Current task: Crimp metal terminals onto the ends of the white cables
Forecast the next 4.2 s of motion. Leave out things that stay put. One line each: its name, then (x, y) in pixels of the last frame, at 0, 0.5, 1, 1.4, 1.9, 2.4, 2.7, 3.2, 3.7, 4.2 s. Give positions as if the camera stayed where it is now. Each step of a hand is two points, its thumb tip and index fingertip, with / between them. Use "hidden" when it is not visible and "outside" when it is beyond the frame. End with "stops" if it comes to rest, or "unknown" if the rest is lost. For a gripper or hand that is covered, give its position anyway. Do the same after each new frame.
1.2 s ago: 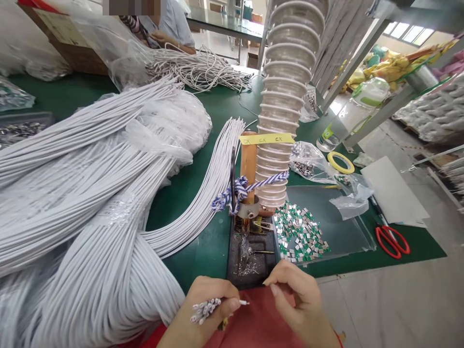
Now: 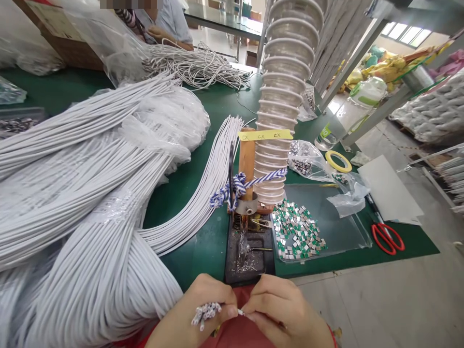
left hand: (240, 309)/(224, 331) (241, 316)/(226, 337) (239, 312)/(225, 337) (240, 314)/(223, 338) (238, 312)/(230, 330) (239, 313)/(232, 332) (240, 314)/(230, 331) (239, 313)/(229, 329) (240, 314)/(228, 330) (243, 318)/(231, 332)
right hand: (250, 310)/(241, 318) (248, 319)/(239, 327) (252, 309)/(243, 325) (266, 302)/(257, 319) (251, 320)/(251, 330) (250, 311)/(239, 321) (249, 311)/(238, 321) (247, 314)/(237, 320) (250, 312)/(243, 327) (248, 314)/(246, 334)

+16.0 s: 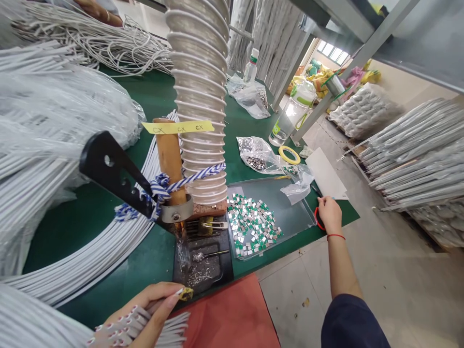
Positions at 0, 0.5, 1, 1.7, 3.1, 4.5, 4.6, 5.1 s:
bunch of white cables: hidden (133, 332) (146, 329) (141, 345) (141, 338) (140, 342) (139, 342) (132, 346)
small green and metal connector: hidden hidden (268, 233) (195, 300) (192, 291) (196, 294) (195, 293) (192, 295)
right hand: (316, 199)/(320, 197) (322, 218)/(324, 228) (270, 231)/(271, 239) (203, 299)/(194, 305) (203, 283)/(206, 295) (204, 289)/(208, 297) stops

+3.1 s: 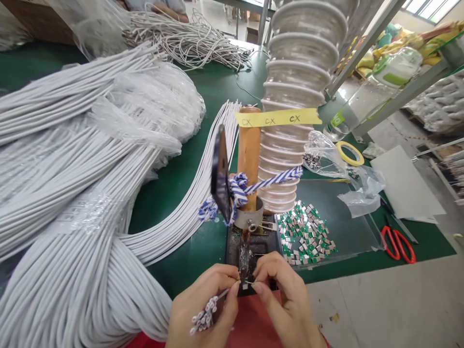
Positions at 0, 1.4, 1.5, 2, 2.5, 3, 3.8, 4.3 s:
bunch of white cables: (206, 315) (204, 318) (204, 318) (199, 319) (206, 311) (211, 307) (211, 305) (206, 304)
small green and metal connector: (245, 285) (246, 287) (246, 285) (242, 286) (245, 285) (244, 280) (249, 274) hidden
left hand: (235, 283)/(240, 302) (235, 284)/(240, 302) (234, 284)/(241, 301) (230, 285)/(237, 301) (233, 284)/(239, 298) (236, 282)/(244, 296) (240, 280)/(247, 291) (234, 280)/(239, 297)
right hand: (255, 280)/(258, 294) (254, 285)/(258, 295) (254, 284)/(259, 296) (254, 283)/(259, 297) (251, 287)/(253, 293) (252, 278)/(250, 287) (251, 280)/(244, 277) (260, 283)/(263, 295)

